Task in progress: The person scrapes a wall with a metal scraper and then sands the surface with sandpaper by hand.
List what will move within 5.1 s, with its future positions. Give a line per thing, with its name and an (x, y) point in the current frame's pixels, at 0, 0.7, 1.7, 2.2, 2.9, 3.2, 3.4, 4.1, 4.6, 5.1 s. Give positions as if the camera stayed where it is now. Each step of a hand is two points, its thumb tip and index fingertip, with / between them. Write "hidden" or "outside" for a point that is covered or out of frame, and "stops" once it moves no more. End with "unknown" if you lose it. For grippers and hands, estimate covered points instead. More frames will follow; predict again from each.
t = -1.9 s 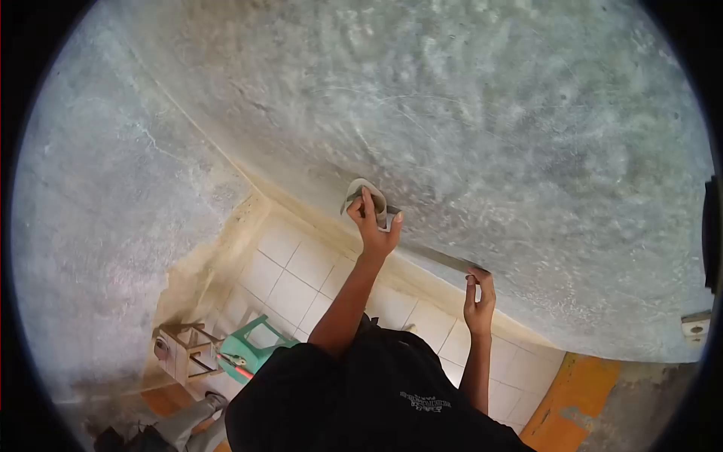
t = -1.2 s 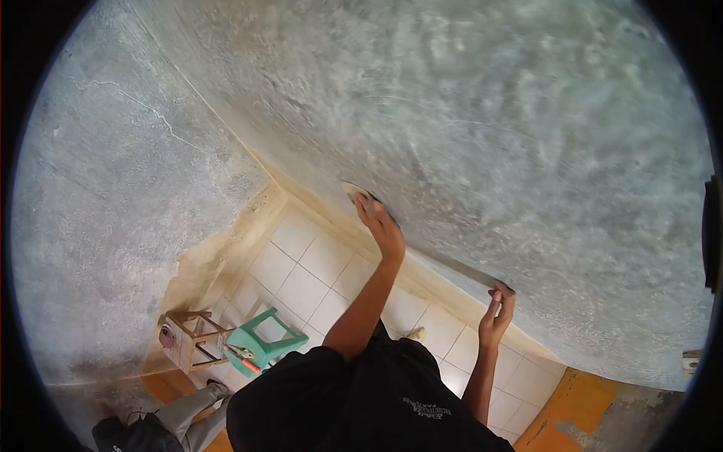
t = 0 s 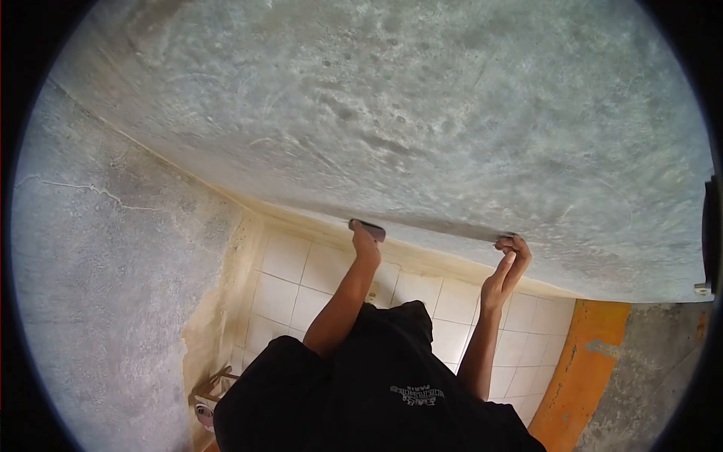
sandpaper sheet: (368, 229) (395, 241) (399, 244) (407, 246) (423, 251) (422, 253) (414, 252) (392, 245) (392, 243) (397, 237)
left hand: (355, 221)/(364, 219) (399, 240)/(398, 231) (403, 244)/(401, 231) (410, 244)/(411, 236) (426, 250)/(426, 236) (425, 253)/(423, 242) (419, 250)/(418, 239) (395, 242)/(393, 231) (394, 242)/(394, 232) (404, 235)/(399, 222)
right hand: (513, 254)/(514, 237) (507, 249)/(509, 236) (509, 255)/(508, 241) (511, 252)/(513, 245) (522, 259)/(585, 257) (523, 262)/(583, 256) unknown

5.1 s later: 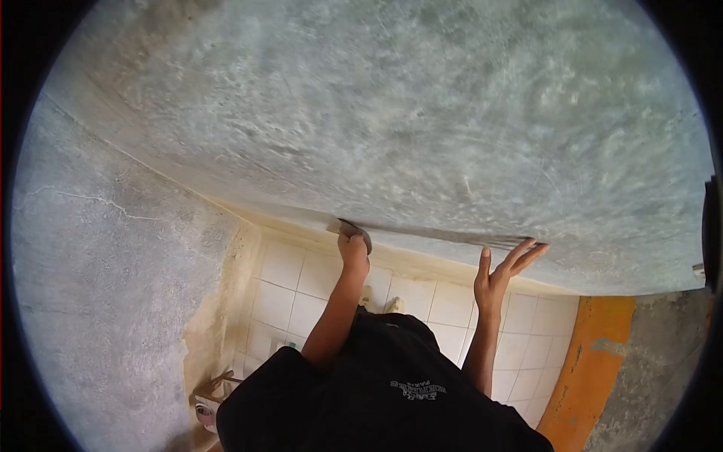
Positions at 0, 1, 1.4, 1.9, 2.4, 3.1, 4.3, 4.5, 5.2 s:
sandpaper sheet: (355, 234) (337, 186) (322, 171) (320, 171) (279, 145) (284, 150) (258, 149) (284, 155) (264, 154)
left hand: (361, 232)/(356, 221) (358, 226)/(333, 181) (342, 223)/(308, 165) (344, 226)/(291, 169) (333, 196)/(268, 152) (325, 176)/(277, 142) (304, 168)/(261, 140) (322, 173)/(277, 143) (318, 171)/(270, 146)
right hand: (488, 249)/(535, 237) (487, 248)/(533, 239) (487, 248)/(533, 240) (485, 247)/(534, 240) (486, 249)/(533, 240) (485, 251)/(521, 246) (452, 219)/(493, 221) (421, 207)/(479, 202) (414, 208)/(470, 196)

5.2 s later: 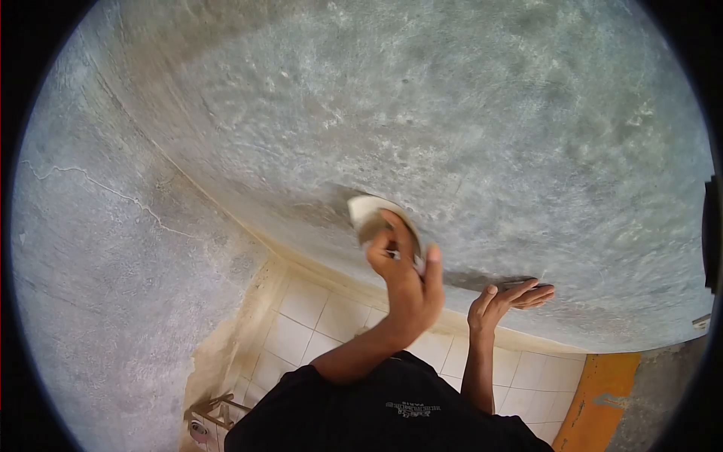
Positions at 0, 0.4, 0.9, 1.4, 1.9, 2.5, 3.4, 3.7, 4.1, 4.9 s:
sandpaper sheet: (384, 225) (418, 240) (427, 258) (431, 238) (432, 243) (342, 203) (347, 234) (296, 212) (284, 218) (316, 222)
left hand: (437, 252)/(390, 218) (456, 269)/(413, 232) (454, 278)/(422, 245) (464, 269)/(449, 226) (464, 271)/(444, 231) (380, 228)/(341, 193) (373, 250)/(344, 223) (324, 221)/(299, 203) (311, 221)/(291, 208) (343, 235)/(313, 209)
right hand: (493, 286)/(539, 280) (492, 286)/(539, 280) (491, 284)/(538, 280) (489, 285)/(537, 281) (484, 292)/(533, 282) (483, 293)/(531, 283) (484, 297)/(531, 283) (483, 298)/(530, 280) (495, 307)/(528, 282) (452, 285)/(455, 274)

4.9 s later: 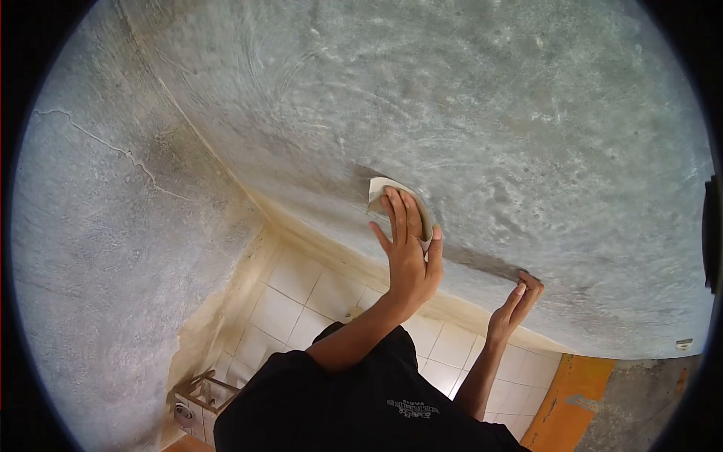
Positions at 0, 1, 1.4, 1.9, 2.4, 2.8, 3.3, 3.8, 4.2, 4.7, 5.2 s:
sandpaper sheet: (401, 206) (397, 196) (396, 193) (412, 164) (411, 146) (424, 190) (358, 216) (355, 219) (377, 228) (379, 227) (384, 227)
right hand: (522, 286)/(520, 275) (483, 265)/(542, 272) (480, 279)/(542, 269) (485, 284)/(540, 268) (482, 271)/(541, 268) (485, 271)/(541, 268) unknown

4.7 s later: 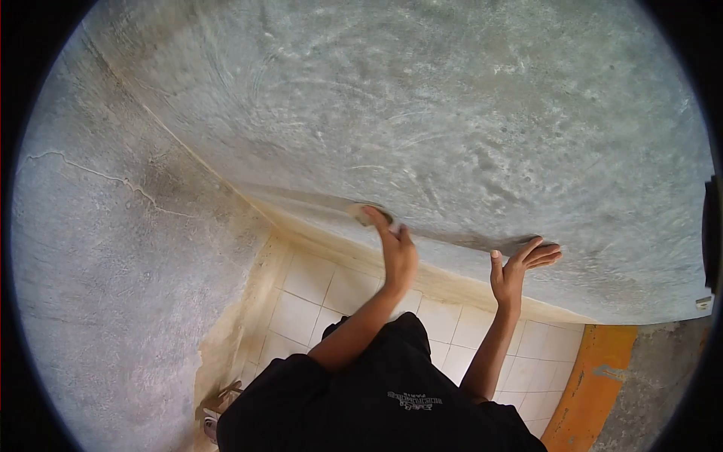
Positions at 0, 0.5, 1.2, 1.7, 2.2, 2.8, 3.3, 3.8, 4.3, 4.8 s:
sandpaper sheet: (375, 216) (379, 215) (392, 223) (373, 213) (371, 215) (361, 213) (384, 220) (366, 213) (376, 215) (386, 219)
left hand: (401, 226)/(366, 206) (414, 228)/(377, 207) (419, 236)/(389, 211) (405, 223)/(370, 202) (400, 225)/(369, 202) (392, 225)/(358, 202) (408, 232)/(376, 207) (405, 227)/(368, 203) (409, 230)/(376, 204) (409, 232)/(377, 208)

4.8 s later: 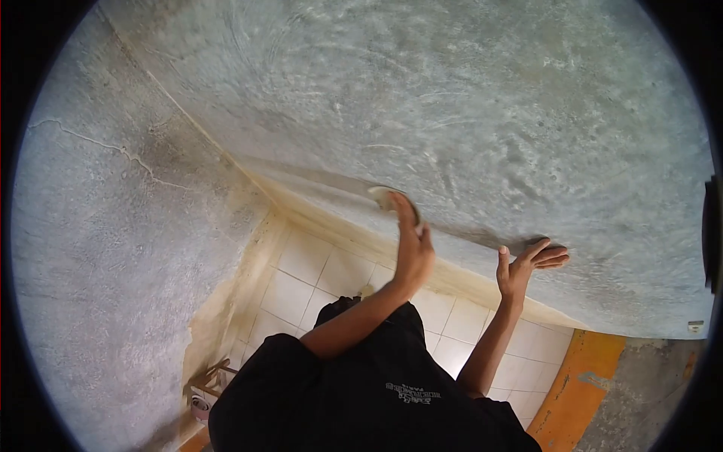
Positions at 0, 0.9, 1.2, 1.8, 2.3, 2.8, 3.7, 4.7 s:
sandpaper sheet: (395, 203) (366, 193) (348, 190) (335, 194) (357, 201) (349, 206) (355, 214) (342, 218)
left hand: (418, 218)/(388, 191) (399, 209)/(367, 184) (380, 203)/(352, 183) (358, 206)/(351, 193) (371, 209)/(352, 193) (366, 213)/(345, 198) (353, 209)/(354, 207) (346, 217)/(344, 210)

